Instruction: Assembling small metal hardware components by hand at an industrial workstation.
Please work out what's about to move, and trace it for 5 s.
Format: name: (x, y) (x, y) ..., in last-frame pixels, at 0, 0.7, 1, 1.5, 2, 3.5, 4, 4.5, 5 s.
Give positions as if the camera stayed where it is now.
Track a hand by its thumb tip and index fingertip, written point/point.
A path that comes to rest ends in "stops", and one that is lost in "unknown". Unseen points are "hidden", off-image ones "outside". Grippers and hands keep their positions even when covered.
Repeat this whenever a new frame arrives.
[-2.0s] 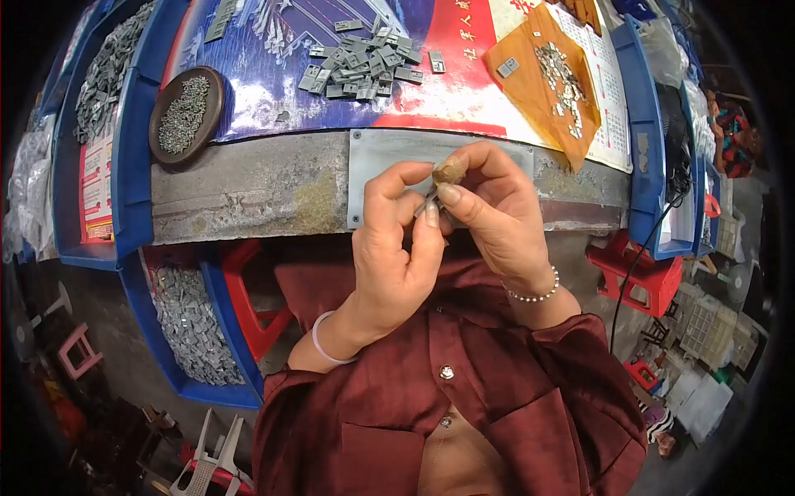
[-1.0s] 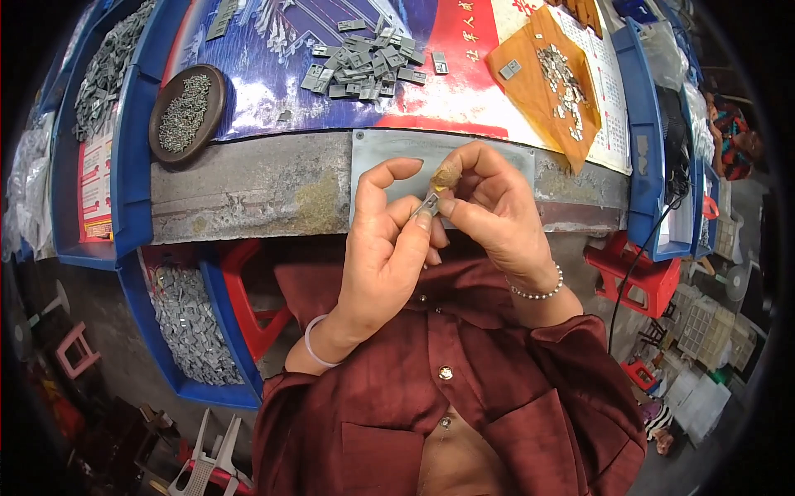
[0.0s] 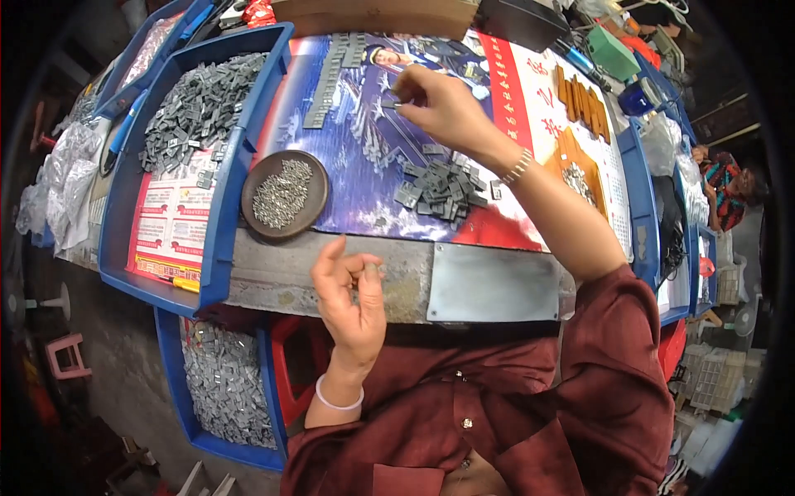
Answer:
grey rectangular housing piece: (390, 104) (354, 66) (356, 68) (355, 68) (355, 68) hidden hidden hidden hidden
grey rectangular housing piece: (496, 190) (496, 190) (496, 190) (496, 190) hidden (479, 324) (481, 326) (502, 307) (495, 314)
tiny metal contact plate: hidden hidden hidden hidden hidden hidden hidden (545, 283) (525, 290)
left hand: (372, 268)/(340, 240) (381, 277)/(354, 255) (383, 275)/(356, 256) (366, 268)/(346, 245) (373, 276)/(359, 251) (500, 324)/(501, 314) (499, 325)/(501, 312) (521, 299)/(522, 294) (514, 302)/(514, 300)
right hand: (402, 108)/(404, 92) (362, 71)/(362, 59) (367, 68)/(369, 57) (496, 164)/(492, 142) (507, 204)/(506, 174) (590, 236)/(594, 221) (579, 226)/(578, 215) (554, 281)/(559, 265) (535, 294)/(534, 277)

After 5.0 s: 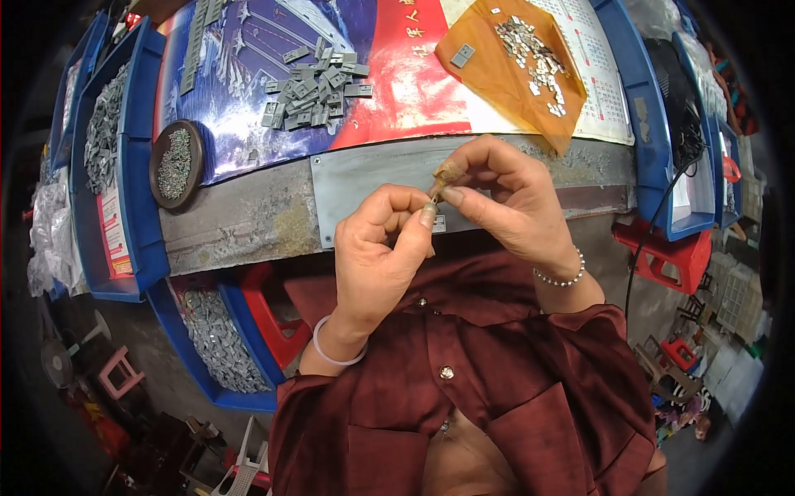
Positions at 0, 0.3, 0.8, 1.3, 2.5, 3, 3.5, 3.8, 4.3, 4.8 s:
grey rectangular housing piece: (436, 223) (431, 228) (423, 204) (419, 200) (427, 203) (419, 203) (417, 205) (412, 205) (403, 203) (364, 175)
left hand: (427, 211)/(428, 209) (419, 218)/(420, 215) (406, 212)/(404, 183) (413, 212)/(407, 186) (410, 212)/(408, 187) (403, 214)/(403, 197) (403, 215)/(396, 200) (390, 220)/(375, 178) (372, 218)/(356, 170) (286, 217)/(272, 169)
right hand: (453, 197)/(448, 172) (442, 205)/(441, 176) (440, 205)/(449, 183) (438, 199)/(446, 180) (430, 190)/(433, 168) (413, 200)/(419, 184) (415, 206)/(417, 183) (411, 198)/(408, 171) (419, 191)/(409, 160) (346, 190)/(311, 176)

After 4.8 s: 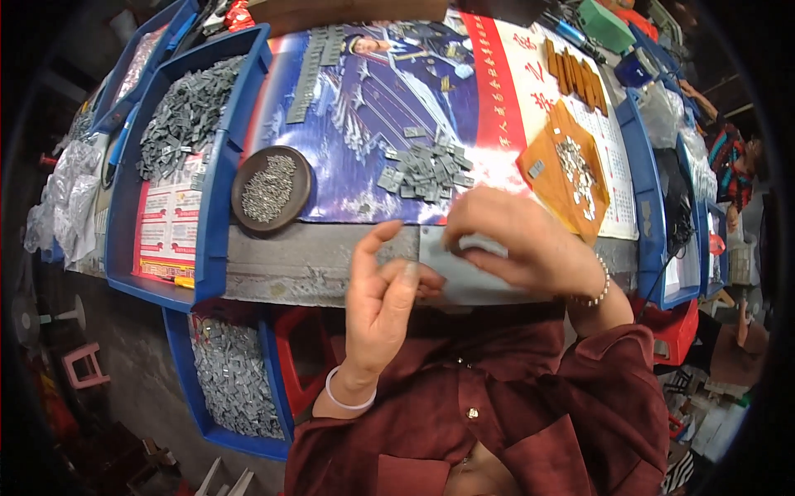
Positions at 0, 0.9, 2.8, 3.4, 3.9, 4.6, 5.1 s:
grey rectangular housing piece: (457, 249) (332, 67) hidden hidden hidden hidden hidden
grey rectangular housing piece: hidden hidden (410, 309) (487, 306) (494, 303) (497, 305) (533, 295)
tiny metal contact plate: hidden hidden hidden hidden hidden (579, 189) (585, 217)
left hand: (413, 270)/(397, 226) (360, 261)/(333, 246) (377, 293)/(388, 255) (479, 303)/(464, 273) (490, 300)/(487, 287) (492, 302)/(491, 288) (530, 292)/(529, 278)
right hand: (473, 258)/(460, 242) (341, 67)/(339, 59) (438, 333)/(435, 311) (530, 296)/(532, 270) (584, 202)/(578, 189) (585, 195)/(585, 182) (592, 215)/(597, 203)

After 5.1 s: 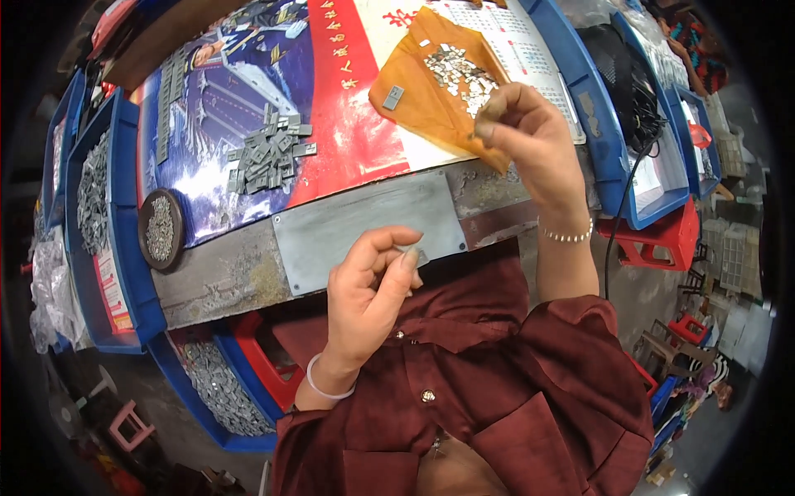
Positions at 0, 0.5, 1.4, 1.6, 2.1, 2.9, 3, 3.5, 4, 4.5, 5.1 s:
grey rectangular housing piece: (417, 257) (406, 243) (375, 237) (371, 238) (366, 252) (371, 261) (372, 262) (367, 259) (356, 256) (335, 267) (196, 268)
tiny metal contact plate: (475, 135) (408, 220) (384, 232) (380, 232) hidden hidden hidden hidden hidden hidden hidden
left hand: (408, 255)/(409, 235) (398, 235)/(399, 230) (376, 247)/(352, 212) (376, 250)/(347, 217) (382, 257)/(356, 227) (356, 263)/(324, 228) (368, 271)/(338, 233) (373, 267)/(345, 226) (359, 265)/(334, 224) (342, 272)/(319, 229) (231, 283)/(200, 248)
right hand: (484, 130)/(488, 113) (417, 208)/(420, 188) (394, 236)/(399, 213) (393, 232)/(394, 219) (383, 240)/(390, 219) (374, 252)/(372, 232) (383, 251)/(380, 233) (385, 249)/(380, 231) (385, 239)/(378, 218) (379, 258)/(358, 235) (246, 254)/(222, 246)

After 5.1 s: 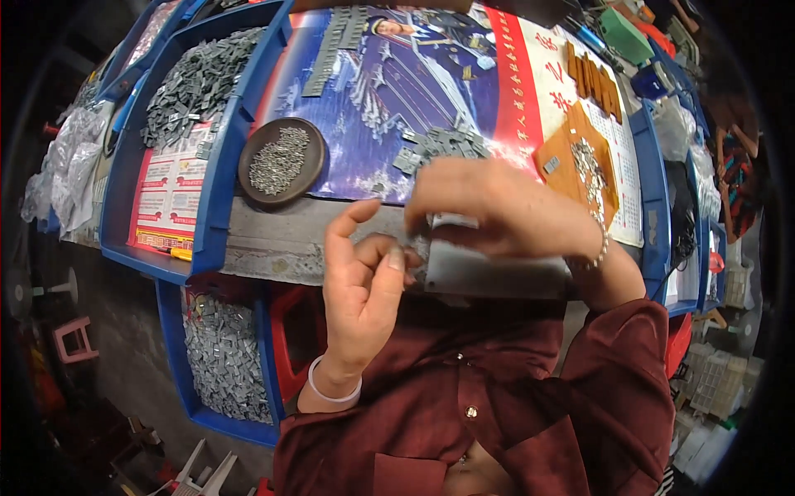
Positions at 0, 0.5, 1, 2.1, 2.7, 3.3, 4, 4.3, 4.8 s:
grey rectangular housing piece: (430, 223) (352, 54) (347, 51) (343, 54) hidden hidden hidden hidden hidden
grey rectangular housing piece: hidden hidden hidden hidden (388, 147) (492, 261) (505, 282) stops
left hand: (395, 254)/(367, 204) (363, 241)/(326, 214) (369, 240)/(339, 217) (356, 234)/(337, 210) (373, 240)/(347, 210) (481, 276)/(481, 255) (496, 284)/(499, 266) (494, 286)/(498, 272) (491, 282)/(493, 267)
right hand: (439, 234)/(426, 215) (370, 56)/(370, 44) (367, 52)/(368, 42) (424, 117)/(422, 102) (396, 161)/(376, 125) (500, 271)/(490, 243) (609, 223)/(613, 213) stops

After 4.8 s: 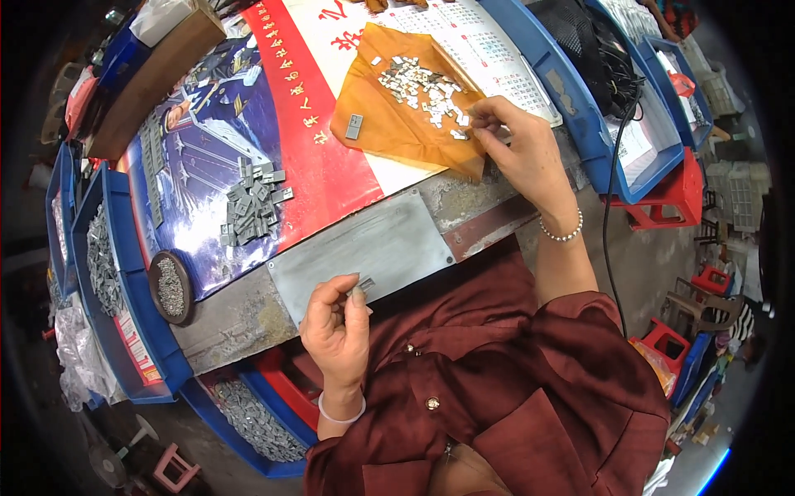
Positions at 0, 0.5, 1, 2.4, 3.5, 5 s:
grey rectangular housing piece: (364, 285) (364, 284) (383, 281) (393, 275) (371, 262) (361, 271)
tiny metal contact plate: hidden (460, 135) (465, 126) (381, 255) (377, 257) hidden
left hand: (355, 292)/(348, 277) (358, 293)/(350, 280) (370, 290)/(368, 273) (375, 268)/(383, 260) (369, 275)/(342, 252) (364, 276)/(335, 253)
right hand: (483, 131)/(478, 113) (474, 136)/(466, 113) (475, 121)/(475, 111) (389, 257)/(387, 237) (383, 256)/(386, 242) (372, 268)/(363, 252)

